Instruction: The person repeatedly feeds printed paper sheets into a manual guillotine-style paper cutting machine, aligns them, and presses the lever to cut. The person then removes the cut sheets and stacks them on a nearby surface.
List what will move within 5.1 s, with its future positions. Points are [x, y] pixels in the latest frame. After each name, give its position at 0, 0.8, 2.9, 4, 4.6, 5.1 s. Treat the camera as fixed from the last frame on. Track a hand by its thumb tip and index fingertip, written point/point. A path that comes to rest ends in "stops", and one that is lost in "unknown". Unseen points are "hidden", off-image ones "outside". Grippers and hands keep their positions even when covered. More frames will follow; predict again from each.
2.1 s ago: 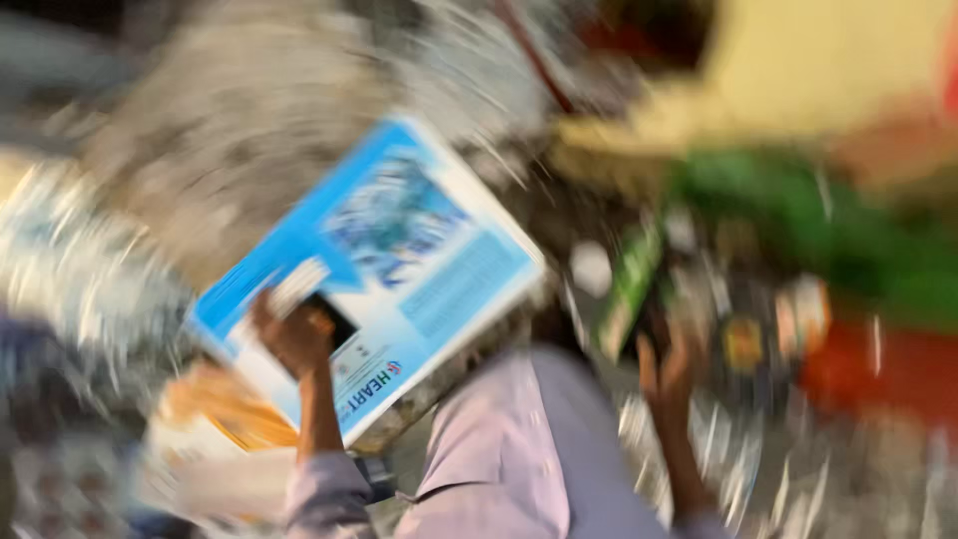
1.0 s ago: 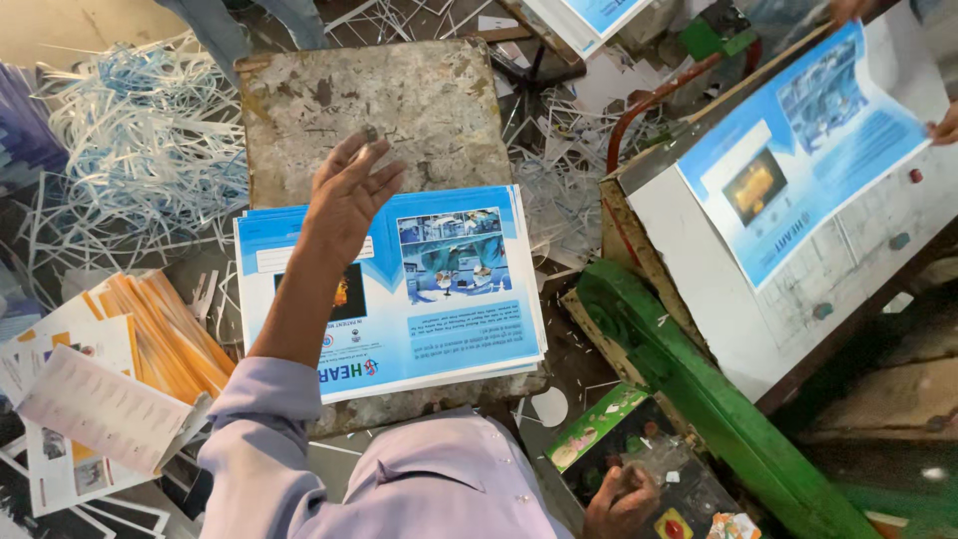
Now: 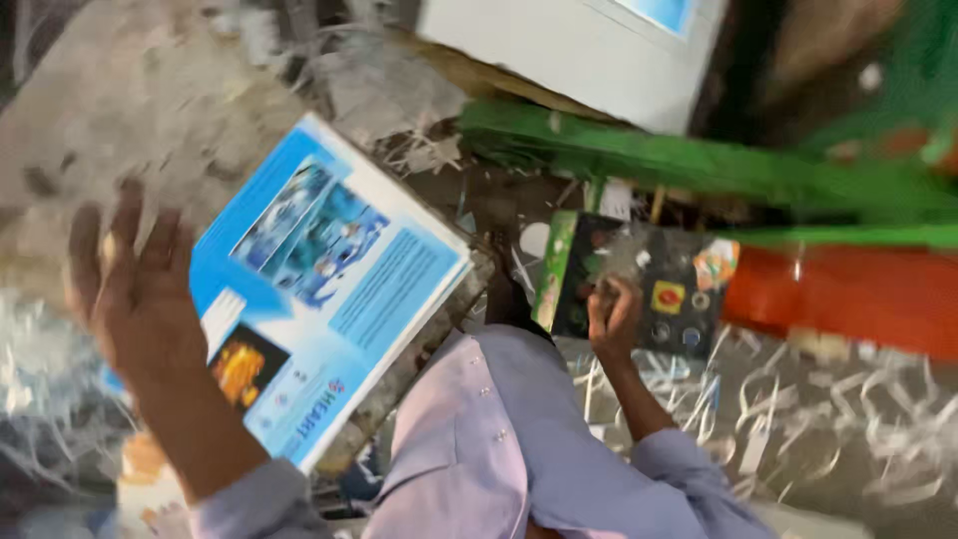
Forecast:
blue printed hospital folder sheet: [653, 13] [653, 13] outside [245, 343] [253, 324] [267, 308]
left hand: [117, 251]/[87, 212] outside [494, 116]/[477, 106] [196, 423]/[189, 414] [186, 408]/[164, 409] [183, 395]/[165, 390]
right hand: [594, 294]/[611, 278] [604, 284]/[619, 277] [528, 14]/outside [446, 261]/[463, 229] [441, 237]/[453, 204] [425, 207]/[438, 185]

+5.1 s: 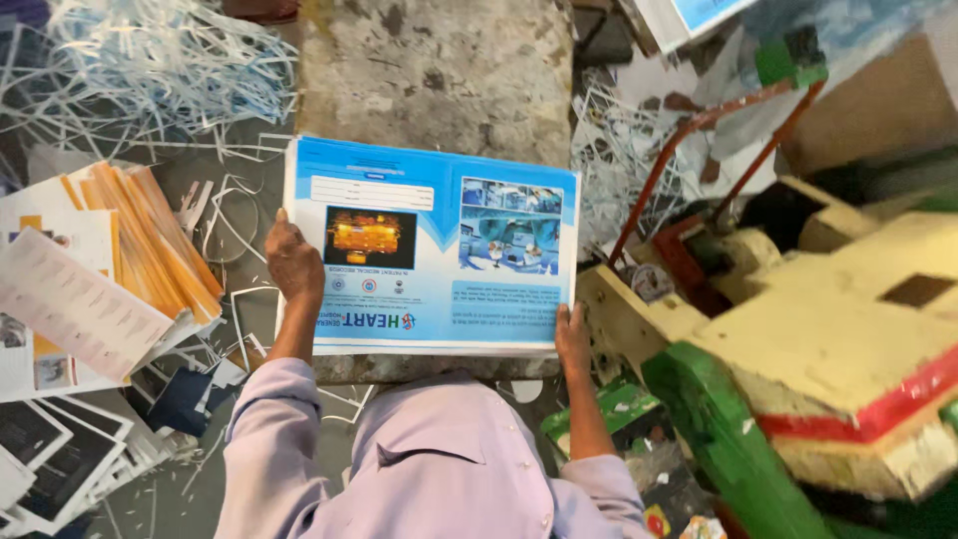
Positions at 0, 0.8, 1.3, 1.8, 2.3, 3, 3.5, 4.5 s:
blue printed hospital folder sheet: [434, 247] [449, 238] [421, 243] [442, 247] [457, 244] [453, 247] [451, 250] [421, 244]
left hand: [291, 225]/[283, 207] [295, 221]/[284, 206] [281, 235]/[277, 219] [297, 226]/[285, 217] [304, 224]/[291, 216] [308, 225]/[293, 218] [308, 227]/[293, 220] [274, 229]/[263, 223]
right hand: [562, 300]/[573, 295] [569, 270]/[577, 271] [565, 306]/[573, 306] [572, 270]/[575, 274] [576, 267]/[581, 271] [574, 269]/[580, 273] [575, 269]/[582, 272] [607, 232]/[675, 208]

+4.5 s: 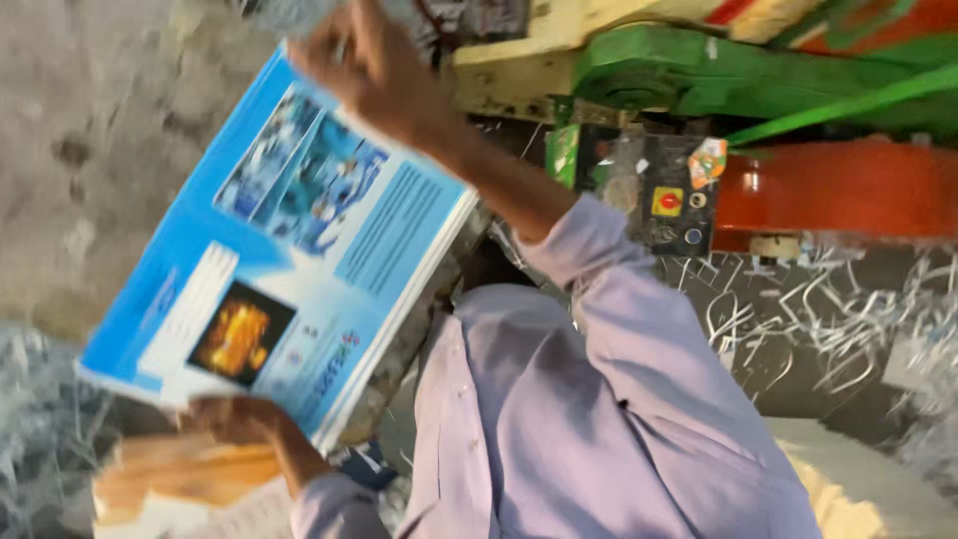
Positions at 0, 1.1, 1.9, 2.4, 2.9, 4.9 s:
blue printed hospital folder sheet: [284, 252] [227, 327] [227, 327] hidden hidden hidden
blue printed hospital folder sheet: hidden outside [281, 177] [260, 276] [256, 270] [264, 257]
left hand: [180, 403]/[171, 407] [485, 59]/[472, 59] [244, 297]/[225, 287] [190, 397]/[178, 399] [176, 380]/[164, 388] [463, 77]/[461, 75]
right hand: [315, 82]/outside outside [501, 87]/[488, 57] [447, 178]/[452, 152] [441, 163]/[442, 132] unknown

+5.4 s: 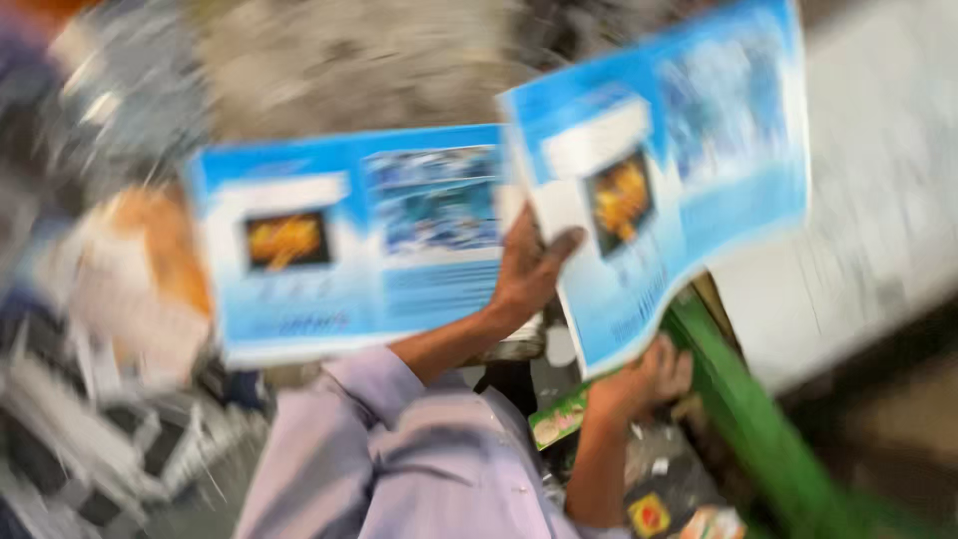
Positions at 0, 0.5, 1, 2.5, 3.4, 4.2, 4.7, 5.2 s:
blue printed hospital folder sheet: [659, 172] [401, 226] [363, 240] [372, 230] stops
left hand: [575, 234]/[561, 205] [254, 254]/[248, 222] [241, 229]/[239, 231] [260, 364]/[238, 315] [506, 280]/[521, 257] [482, 286]/[491, 258] [440, 287]/[444, 260] [411, 298]/[419, 267]
right hand: [663, 335]/[662, 311] [588, 297]/[630, 276] [534, 303]/[556, 294] [572, 308]/[635, 289] [871, 295]/[881, 290] outside/[908, 276] [920, 313]/[857, 286] [919, 303]/[847, 271]

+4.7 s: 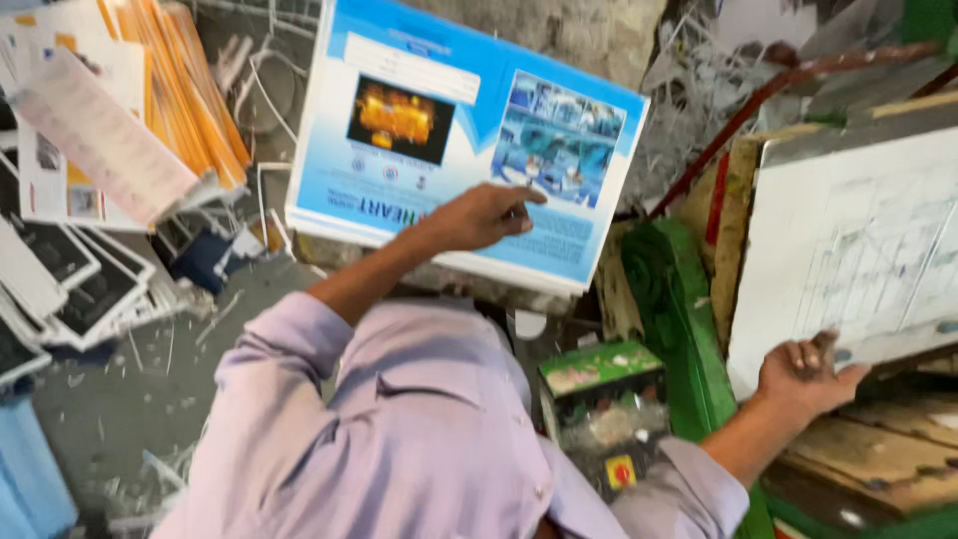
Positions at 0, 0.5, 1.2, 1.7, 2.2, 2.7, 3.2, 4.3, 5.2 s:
small thin dark hand tool: hidden hidden hidden [596, 358] [610, 369] [678, 360] [600, 329] [588, 329] [591, 327]
left hand: [526, 227]/[536, 204] [521, 227]/[532, 202] [528, 229]/[541, 208] [519, 238]/[536, 221] [578, 248]/[590, 233] [554, 197]/[556, 187] [539, 220]/[552, 201] [541, 235]/[551, 210] outside
right hand: [872, 371]/[836, 339] [878, 364]/[840, 324] [753, 376]/[750, 355] [592, 343]/[599, 327] [612, 354]/[618, 338] [684, 344]/[681, 332] [596, 333]/[603, 321] [585, 329]/[596, 326] [589, 325]/[599, 319]

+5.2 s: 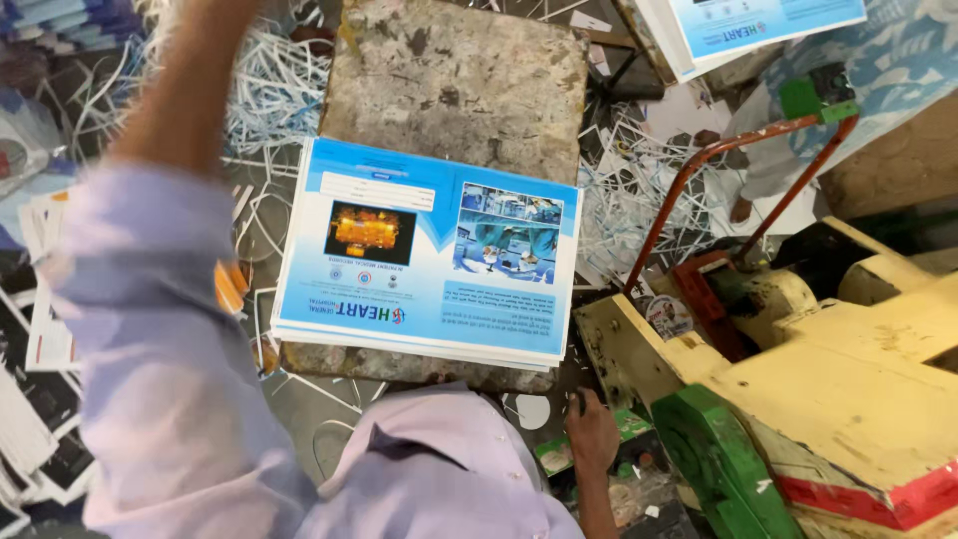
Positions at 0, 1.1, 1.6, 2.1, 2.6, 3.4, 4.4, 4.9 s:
left hand: [381, 71]/[383, 52] [467, 256]/[463, 226] [465, 255]/[461, 226] [462, 261]/[461, 234] [457, 259]/[457, 232] [442, 254]/[440, 232] [509, 226]/[507, 218] [630, 363]/[629, 359]
right hand: [574, 399]/[584, 392] [579, 407]/[595, 406] [583, 409]/[595, 407] [574, 413]/[588, 416] [573, 415]/[587, 422] [561, 416]/[571, 418] [758, 518]/[765, 507] outside

